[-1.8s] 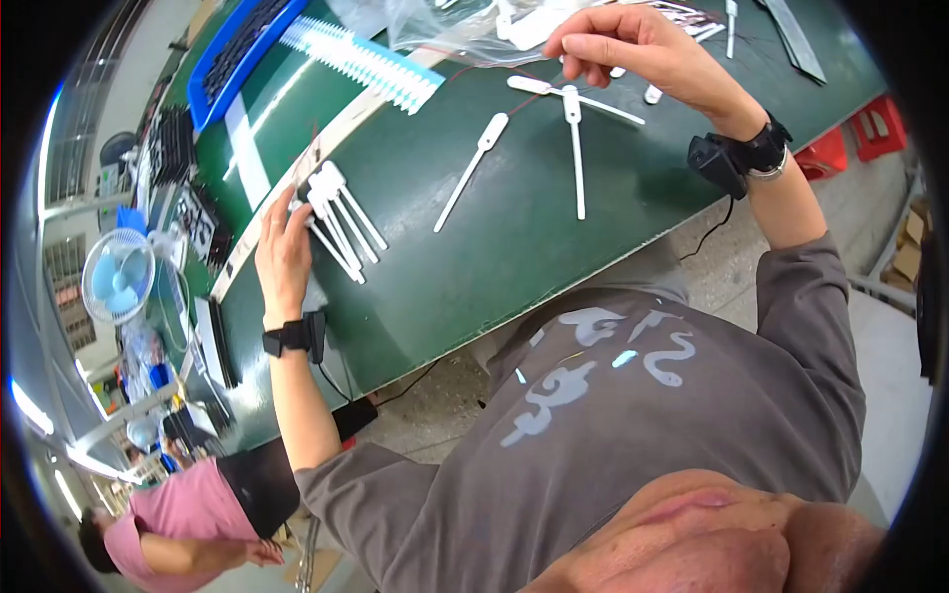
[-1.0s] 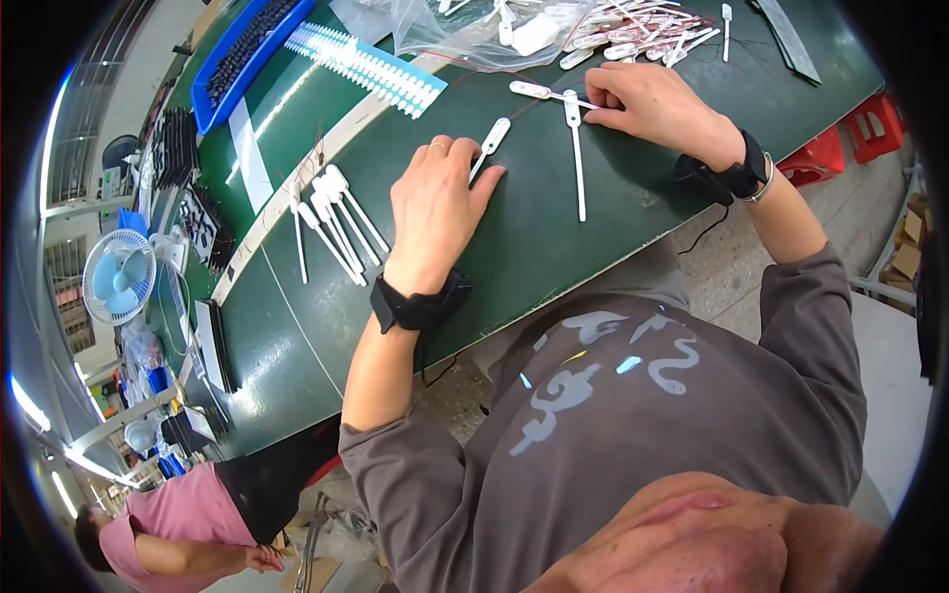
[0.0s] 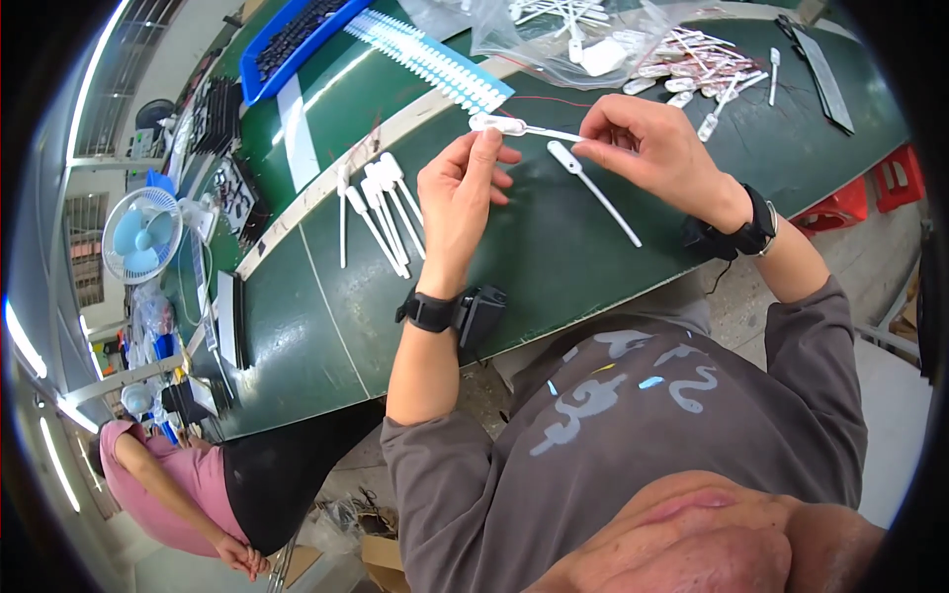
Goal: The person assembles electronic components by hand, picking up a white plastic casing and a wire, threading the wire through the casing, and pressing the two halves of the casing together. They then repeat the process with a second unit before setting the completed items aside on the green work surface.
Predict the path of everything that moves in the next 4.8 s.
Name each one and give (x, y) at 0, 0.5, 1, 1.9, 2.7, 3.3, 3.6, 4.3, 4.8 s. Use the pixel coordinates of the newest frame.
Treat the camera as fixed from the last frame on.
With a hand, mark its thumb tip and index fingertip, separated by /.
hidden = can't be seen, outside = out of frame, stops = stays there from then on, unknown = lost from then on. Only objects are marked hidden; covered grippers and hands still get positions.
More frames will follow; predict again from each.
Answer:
white plastic casing base half: (534, 130) (493, 73) (553, 105) (520, 128) (515, 160) (493, 162) (486, 183) (511, 198) (519, 169)
white plastic casing cover half: (474, 138) (471, 155) (467, 171) stops
thin red and black wire: (541, 99) (481, 105) (535, 138) (504, 135) (508, 124) (504, 148) (512, 172) (546, 161) (551, 155)
left hand: (498, 134)/(508, 135) (449, 128)/(467, 118) (523, 150)/(527, 141) (472, 139)/(484, 133) (477, 138)/(497, 140) (455, 134)/(479, 132) (466, 136)/(482, 134) (533, 166)/(556, 173) (544, 177)/(563, 174)
right hand: (585, 152)/(598, 141) (546, 145)/(532, 122) (546, 136)/(526, 132) (607, 50)/(587, 71) (560, 120)/(539, 125) (557, 172)/(541, 164) (556, 199)/(538, 190) (550, 145)/(537, 145) (555, 144)/(549, 147)

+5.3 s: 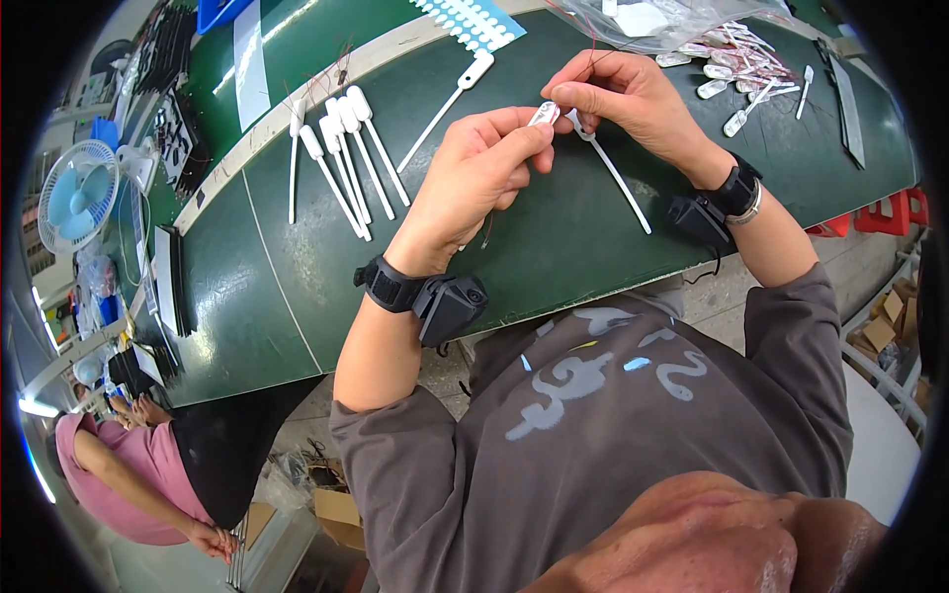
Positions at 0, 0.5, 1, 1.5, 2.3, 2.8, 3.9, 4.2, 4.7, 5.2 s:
white plastic casing base half: (543, 117) (547, 119) (543, 119) (546, 121) (544, 121) (529, 136) (527, 141) (502, 122) (508, 109) (546, 91)
white plastic casing cover half: (445, 108) (445, 108) (445, 108) (445, 108) (445, 108) (445, 108) (445, 108) (445, 108) (449, 58) (525, 90)
thin red and black wire: (552, 104) (556, 107) (554, 107) (560, 110) (558, 110) (552, 119) (552, 127) (531, 118) (527, 108) (599, 65)
left hand: (547, 131)/(568, 131) (548, 131)/(571, 138) (549, 132)/(568, 139) (549, 129)/(561, 135) (545, 126)/(558, 135) (544, 134)/(542, 139) (547, 142)/(539, 144) (452, 73)/(437, 61) (473, 78)/(456, 53) (526, 109)/(525, 83)
right hand: (563, 93)/(551, 97) (577, 104)/(558, 99) (571, 109)/(557, 106) (566, 110)/(561, 114) (564, 109)/(560, 115) unknown

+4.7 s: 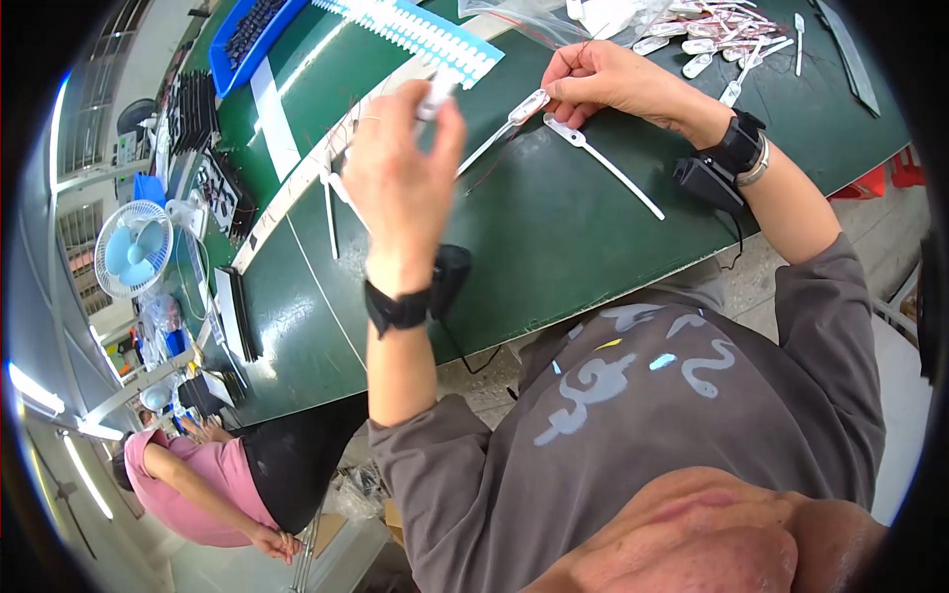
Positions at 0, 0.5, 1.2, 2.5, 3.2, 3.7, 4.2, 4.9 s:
white plastic casing base half: (501, 132) (531, 108) (524, 123) (543, 130) (549, 129) (566, 161) stops
white plastic casing cover half: (434, 98) (511, 111) (517, 125) (536, 125) (544, 126) (566, 159) (571, 159) (573, 161)
thin red and black wire: (519, 127) (575, 70) (573, 78) (568, 84) (568, 78) (492, 94) (489, 102) (508, 111)
left hand: (459, 113)/(438, 93) (514, 130)/(505, 108) (517, 140)/(506, 118) (540, 147)/(519, 136) (553, 151)/(536, 143) (499, 126)/(493, 116) (501, 131)/(504, 119) (509, 132)/(512, 117)
right hand: (546, 86)/(553, 96) (543, 91)/(548, 102) (540, 103)/(545, 114) (557, 139)/(534, 117) (562, 132)/(539, 116) (547, 129)/(519, 133) (544, 139)/(515, 141) (545, 139)/(524, 153)

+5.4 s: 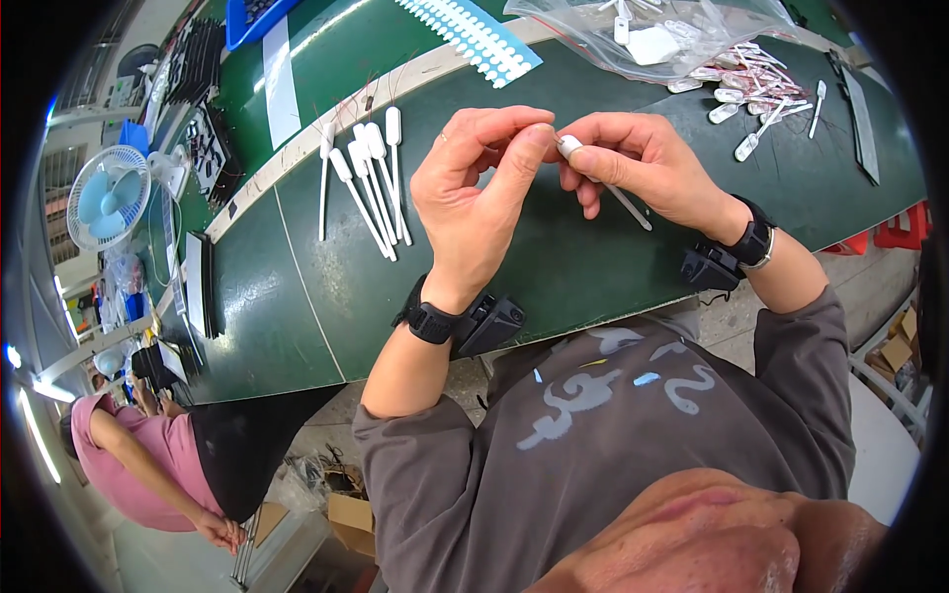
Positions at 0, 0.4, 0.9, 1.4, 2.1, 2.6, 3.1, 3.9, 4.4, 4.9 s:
white plastic casing base half: (603, 181) (603, 179) (604, 181) (606, 186) (606, 189) (604, 188) (608, 191) (609, 194) (609, 194) (619, 195)
white plastic casing cover half: (603, 179) (603, 177) (604, 179) (606, 185) (606, 187) (604, 186) (608, 190) (609, 192) (608, 193) (619, 193)
thin red and black wire: (556, 132) (552, 133) (555, 134) (561, 144) (560, 146) (561, 145) (562, 148) (563, 151) hidden hidden
left hand: (536, 138)/(535, 119) (531, 136)/(531, 122) (492, 131)/(518, 104) (531, 153)/(547, 134) (536, 152)/(544, 139) (538, 152)/(545, 140) (528, 157)/(546, 139) (535, 157)/(548, 142) stops
right hand: (579, 150)/(549, 156) (578, 149)/(546, 156) (578, 151)/(551, 160) (578, 154)/(551, 166) (578, 157)/(551, 168) (578, 155)/(551, 164) (578, 157)/(553, 171) stops

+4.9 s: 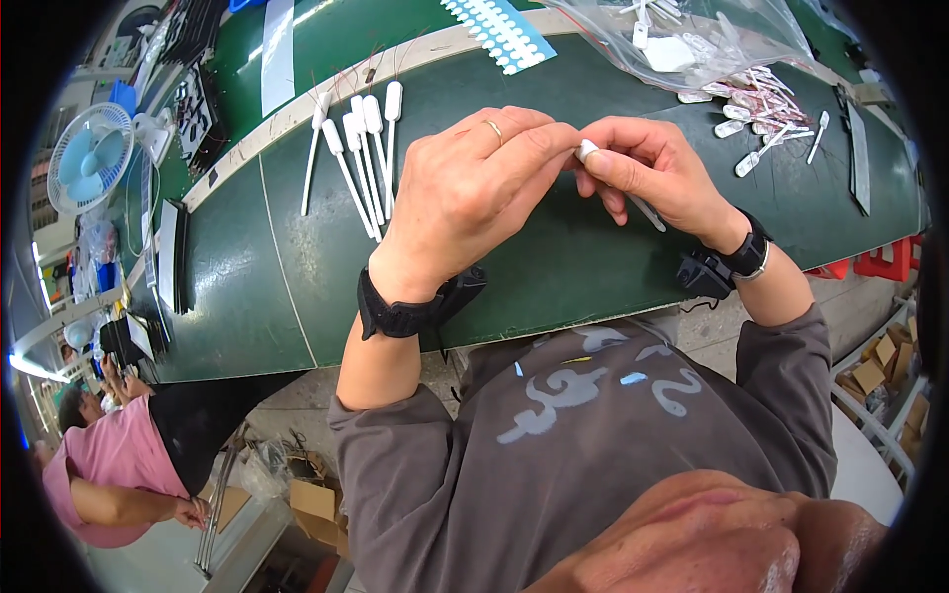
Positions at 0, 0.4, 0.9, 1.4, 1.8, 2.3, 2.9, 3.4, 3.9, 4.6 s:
white plastic casing base half: (626, 191) (631, 196) (617, 150) (619, 175) (621, 172) (580, 208) (566, 199) (601, 172) (612, 187) (607, 166)
white plastic casing cover half: (626, 190) (631, 194) (614, 145) (618, 168) (619, 167) (580, 205) (564, 196) (599, 166) (610, 183) (606, 160)
thin red and black wire: hidden hidden (604, 86) (606, 131) (597, 114) (592, 99) (626, 99) (669, 141) (671, 154) (662, 154)
left hand: (548, 147)/(567, 135) (552, 152)/(573, 136) (602, 173)/(589, 147) (605, 196)/(601, 169) (609, 199)/(609, 176) (558, 137)/(607, 159) (568, 135)/(610, 160) (594, 187)/(591, 157) (604, 198)/(597, 171) (595, 173)/(587, 146)
right hand: (591, 155)/(566, 162) (596, 158)/(566, 161) (637, 137)/(588, 124) (631, 181)/(593, 159) (628, 186)/(590, 168) (618, 133)/(565, 124) (615, 135)/(576, 127) (619, 176)/(595, 147) (630, 192)/(605, 167) (624, 176)/(609, 145)

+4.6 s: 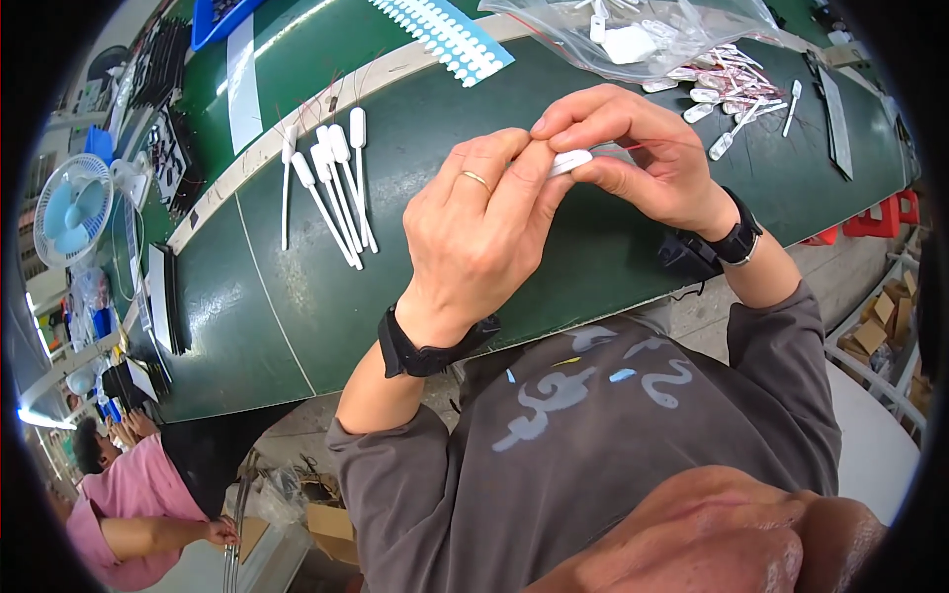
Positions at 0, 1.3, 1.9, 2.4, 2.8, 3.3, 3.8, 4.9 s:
white plastic casing base half: (565, 166) (522, 195) (517, 126) (529, 146) (532, 145) (522, 144) (486, 78) (492, 96)
white plastic casing cover half: (564, 160) (519, 192) (516, 121) (529, 140) (533, 140) (522, 137) (485, 75) (492, 92)
thin red and black wire: (620, 147) (575, 89) (584, 95) hidden hidden hidden (495, 95) (487, 116)
left hand: (555, 174)/(542, 149) (532, 151)/(538, 141) (502, 147)/(501, 127) (512, 150)/(514, 137) (506, 152)/(510, 138) (495, 153)/(498, 135) (431, 109)/(424, 110) (408, 94)/(427, 84)
right hand: (583, 175)/(564, 146) (563, 128)/(537, 124) (637, 46)/(605, 14) (549, 136)/(535, 139) (546, 130)/(531, 144) (545, 131)/(528, 131) (579, 90)/(554, 74) (555, 121)/(542, 105)

